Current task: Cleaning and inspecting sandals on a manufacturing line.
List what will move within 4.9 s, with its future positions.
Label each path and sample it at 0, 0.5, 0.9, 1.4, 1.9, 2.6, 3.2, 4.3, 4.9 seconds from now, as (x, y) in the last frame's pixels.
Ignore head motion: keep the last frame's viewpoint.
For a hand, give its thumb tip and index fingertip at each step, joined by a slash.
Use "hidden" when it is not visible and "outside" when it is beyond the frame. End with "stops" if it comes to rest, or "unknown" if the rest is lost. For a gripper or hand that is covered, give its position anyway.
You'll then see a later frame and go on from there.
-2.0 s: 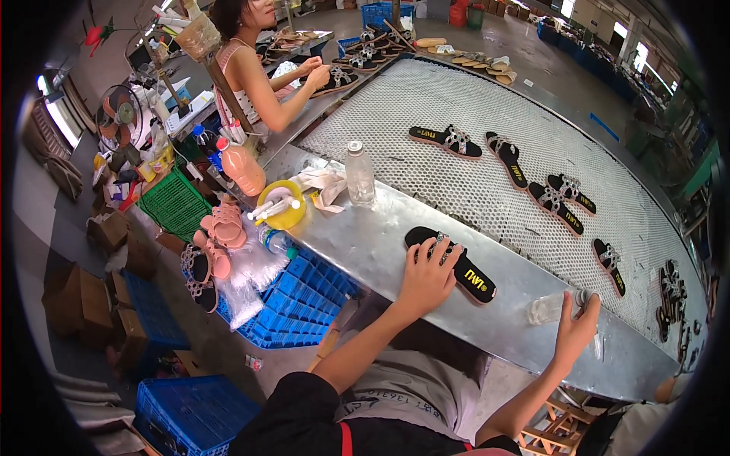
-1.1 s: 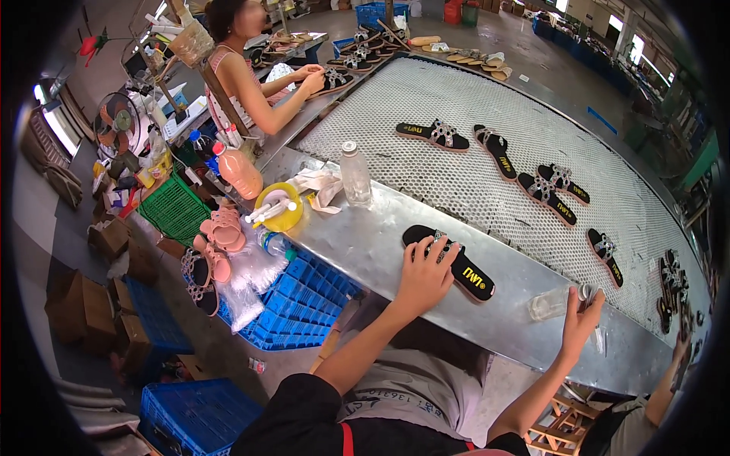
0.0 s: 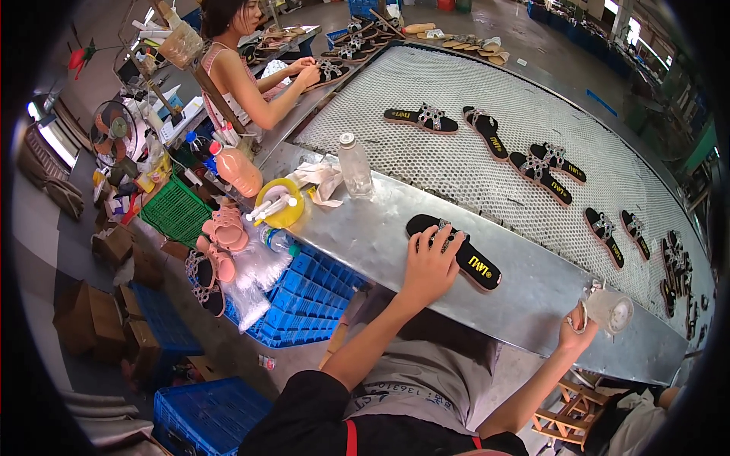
black sandal with rhinestone strap: (455, 251) (455, 251) (454, 253) (435, 279) (450, 279) (454, 292) (452, 290) stops
white wiping cloth: (577, 323) (606, 301) (614, 306) (494, 329) (485, 348) (496, 316) (494, 318) (493, 325) (524, 311)
clear plastic bottle with white cap: (607, 310) (573, 302) (571, 295) stops
left hand: (451, 258)/(460, 235) (456, 264)/(463, 240) (439, 246)/(447, 219) (425, 256)/(446, 242) (453, 317)/(479, 296) (477, 322)/(493, 291) (476, 325)/(489, 294) (478, 324)/(490, 297) (474, 321)/(488, 316)
right hand: (600, 307)/(599, 298) (598, 297)/(608, 299) (595, 295)/(614, 295) (487, 328)/(499, 318) (475, 359)/(482, 341) (485, 341)/(491, 320) (481, 344)/(487, 328) (484, 344)/(489, 326) (516, 327)/(520, 313)

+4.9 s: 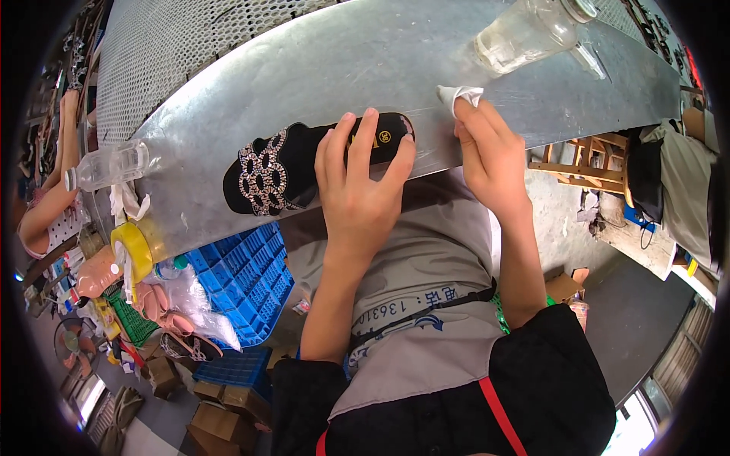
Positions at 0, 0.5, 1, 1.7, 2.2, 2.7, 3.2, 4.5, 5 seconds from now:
black sandal with rhinestone strap: (314, 162) (317, 162) (316, 163) (308, 163) (291, 163) (293, 145) (284, 149) (319, 159) (314, 164)
white wiping cloth: (460, 97) (459, 97) (460, 96) (458, 88) (428, 90) (426, 64) (412, 63) (451, 94) (454, 98)
left hand: (392, 161)/(406, 142) (391, 164)/(406, 143) (388, 165)/(406, 141) (386, 158)/(400, 137) (367, 158)/(373, 136) (372, 135)/(377, 112) (366, 136)/(371, 109) (382, 125)/(387, 113) (392, 133)/(387, 123)
right hand: (464, 126)/(454, 104) (461, 125)/(450, 104) (461, 123)/(452, 105) (457, 115)/(454, 93) (424, 122)/(421, 93) (423, 91)/(421, 64) (409, 96)/(406, 63) (445, 118)/(443, 95) (443, 126)/(444, 98)

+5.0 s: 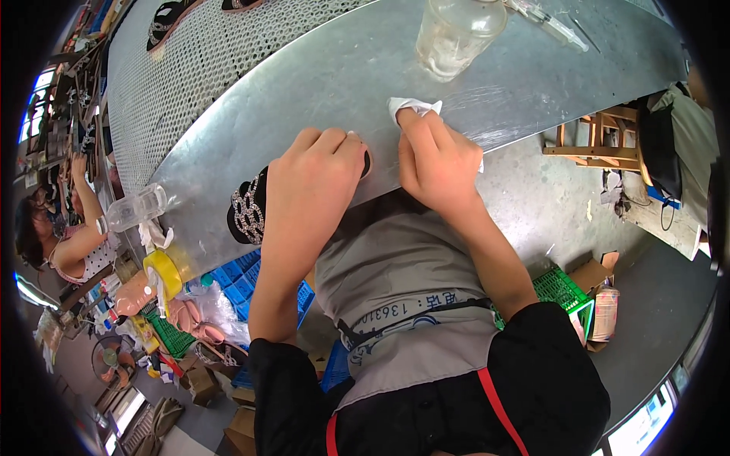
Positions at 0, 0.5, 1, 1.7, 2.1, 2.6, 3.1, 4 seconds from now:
black sandal with rhinestone strap: (291, 194) (290, 189) (288, 188) (294, 189) (299, 191) (289, 179) stops
white wiping cloth: (413, 108) (413, 106) (414, 106) (389, 162) (400, 174) (429, 186) (382, 161) (466, 157)
left hand: (356, 155)/(351, 146) (358, 152)/(355, 140) (359, 155)/(356, 142) (365, 183)/(338, 136) (368, 185)/(343, 139) (359, 174)/(333, 128) unknown
right hand: (410, 137)/(399, 112) (409, 135)/(400, 108) (413, 131)/(402, 110) (406, 200)/(382, 170) (418, 212)/(397, 182) (425, 197)/(409, 174) (406, 200)/(379, 173) (451, 162)/(448, 124)

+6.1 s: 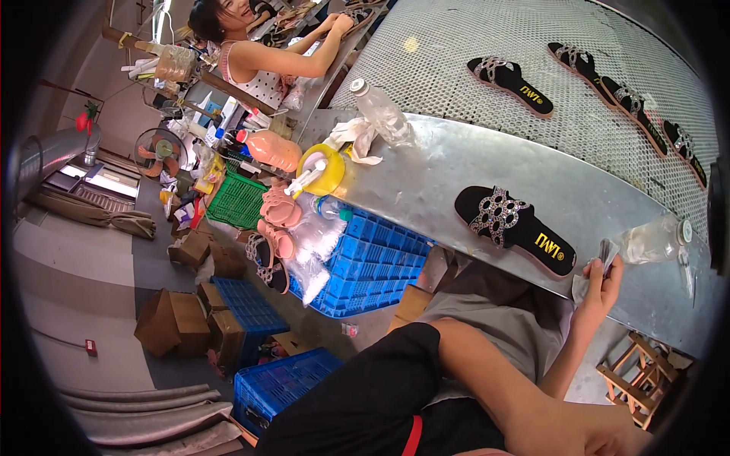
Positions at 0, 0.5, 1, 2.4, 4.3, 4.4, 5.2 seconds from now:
white wiping cloth: (597, 264) (594, 264) (516, 373) (627, 348) (618, 355) (620, 357) (631, 350)
clear plastic bottle with white cap: (654, 239) (654, 239) (654, 239) (654, 239) (654, 239) (654, 239) (588, 352)
right hand: (598, 260)/(604, 248) (596, 256)/(603, 242) (518, 377)/(523, 370) (644, 352)/(632, 352) (629, 352)/(632, 348) (629, 354)/(632, 350) (623, 357)/(628, 340)

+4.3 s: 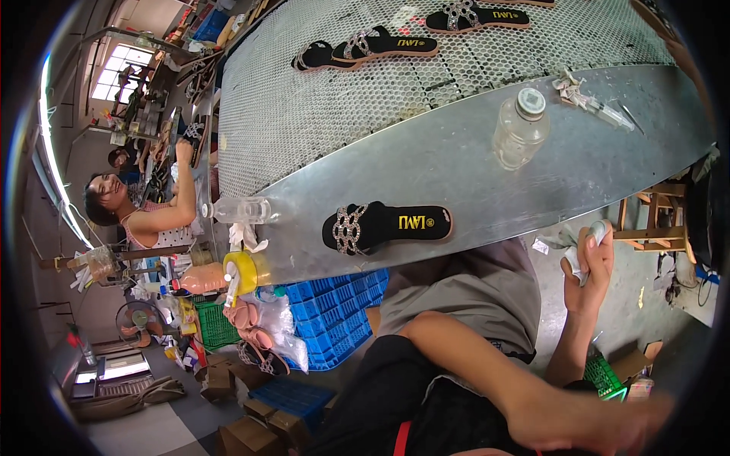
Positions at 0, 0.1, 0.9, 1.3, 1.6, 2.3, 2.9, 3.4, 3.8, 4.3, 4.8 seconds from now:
white wiping cloth: (579, 249) (584, 248) (586, 239) (554, 259) (562, 252) (550, 252) (622, 220) (560, 229) (548, 245) (551, 288) (516, 283)
clear plastic bottle with white cap: (520, 131) (520, 131) (537, 274) (520, 299) (528, 287) (509, 302) (564, 216) (535, 185) stops
right hand: (589, 238)/(593, 230) (591, 239)/(594, 230) (580, 253)/(573, 234) (554, 271)/(543, 269) (560, 264)/(551, 265) (549, 263)/(539, 267) (610, 237)/(608, 212) (558, 241)/(550, 231) (549, 253)/(541, 245) (554, 292)/(548, 281) (513, 286)/(507, 282)

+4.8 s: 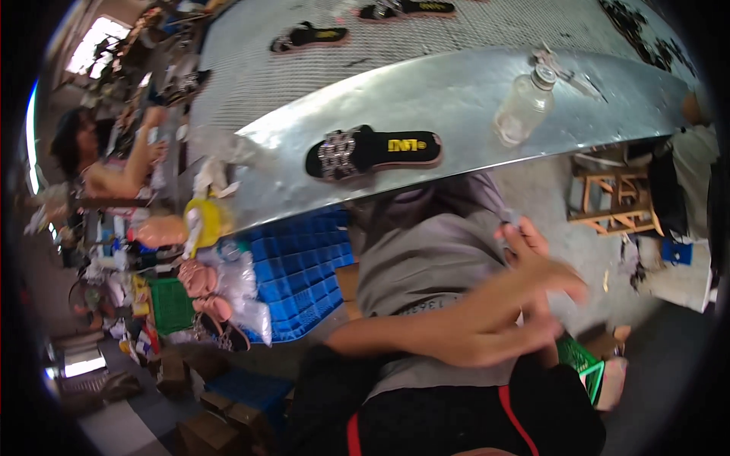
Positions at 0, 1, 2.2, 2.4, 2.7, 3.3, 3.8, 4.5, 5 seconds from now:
black sandal with rhinestone strap: (373, 152) (376, 166) (387, 153) stops
white wiping cloth: (509, 226) (471, 178) (466, 166) (477, 160) (481, 170) (470, 162) (480, 161) (484, 149) (480, 143)
left hand: (547, 338)/(580, 299) (438, 178)/(424, 142) (448, 171)/(439, 120) (443, 168)/(440, 122) (512, 241)/(676, 247) (565, 227)/(686, 272) (597, 225)/(689, 274) (535, 166)/(563, 159) (455, 169)/(450, 159)
right hand: (506, 228)/(501, 225) (440, 198)/(442, 185) (469, 193)/(464, 172) (480, 190)/(474, 168) (484, 188)/(475, 169) (480, 182)/(469, 163) (489, 180)/(478, 162) (484, 165)/(480, 152) (485, 168)/(479, 154)

